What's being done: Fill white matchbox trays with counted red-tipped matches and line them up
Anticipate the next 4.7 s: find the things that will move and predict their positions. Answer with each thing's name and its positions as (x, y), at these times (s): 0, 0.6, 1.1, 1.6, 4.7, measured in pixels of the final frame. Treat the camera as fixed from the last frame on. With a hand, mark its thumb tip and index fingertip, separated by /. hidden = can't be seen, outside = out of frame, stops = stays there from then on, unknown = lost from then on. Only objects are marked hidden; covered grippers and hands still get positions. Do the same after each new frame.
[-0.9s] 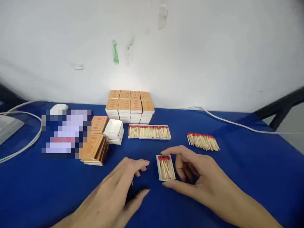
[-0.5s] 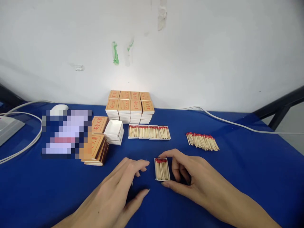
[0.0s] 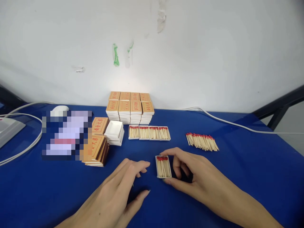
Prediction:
white tray filled with matches: (163, 167) (177, 132) (174, 133) stops
left hand: (142, 185)/(150, 166) (138, 187)/(148, 168) (120, 169)/(130, 159) (103, 144)/(110, 136) unknown
right hand: (166, 175)/(160, 159) (178, 137)/(174, 125) (173, 139)/(170, 127) (185, 138)/(182, 126) (188, 130)/(209, 143)

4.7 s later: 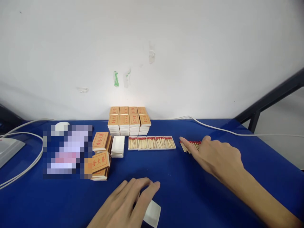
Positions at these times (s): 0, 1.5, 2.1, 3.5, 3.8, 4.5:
empty white matchbox tray: hidden (152, 213) (151, 214) hidden (150, 210) (150, 203)
pile of red-tipped matches: (192, 146) (188, 164) (188, 168) (188, 168) (188, 168) (182, 168)
right hand: (183, 138)/(203, 149) (178, 158)/(189, 152) (177, 163)/(190, 155) (201, 165)/(199, 161) (194, 185)/(186, 182) (180, 171)/(174, 171)

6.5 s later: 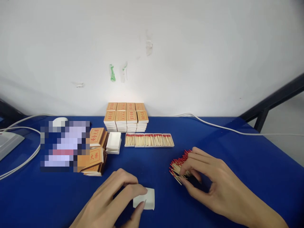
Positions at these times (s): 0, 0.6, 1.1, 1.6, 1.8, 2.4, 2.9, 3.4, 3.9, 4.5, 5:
right hand: (182, 175)/(186, 182) (176, 172)/(182, 180) (174, 168)/(179, 177) (175, 170)/(175, 177) (173, 168)/(173, 176) (178, 171)/(182, 179) (179, 172)/(182, 180) (171, 170)/(176, 180) (177, 165)/(179, 173) (181, 166)/(178, 171) (182, 167)/(179, 173)

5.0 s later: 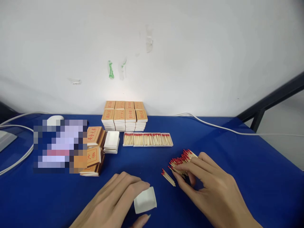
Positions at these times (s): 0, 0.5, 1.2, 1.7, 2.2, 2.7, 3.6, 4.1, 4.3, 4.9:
left hand: (142, 207)/(148, 189) (139, 207)/(148, 190) (138, 206)/(148, 191) (138, 207)/(149, 191) (138, 207)/(149, 192) (137, 206)/(149, 193) (139, 201)/(151, 193) (138, 200)/(150, 191) (139, 201)/(151, 192) (137, 205)/(150, 193)
right hand: (181, 166)/(177, 172) (179, 168)/(176, 174) (176, 169)/(177, 177) (170, 173)/(177, 183) (175, 171)/(177, 180) (173, 169)/(175, 177) (172, 169)/(175, 176) (169, 172)/(170, 171) stops

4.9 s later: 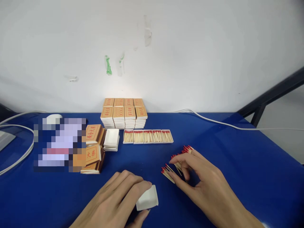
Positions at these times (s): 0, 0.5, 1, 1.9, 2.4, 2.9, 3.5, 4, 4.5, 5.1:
right hand: (170, 168)/(173, 167) (175, 164)/(175, 168) (172, 166)/(175, 176) (184, 168)/(180, 175) (180, 167)/(177, 173) (180, 165)/(177, 171) (182, 165)/(178, 172) (174, 169)/(174, 173) (170, 171)/(169, 167) (170, 170)/(171, 167)

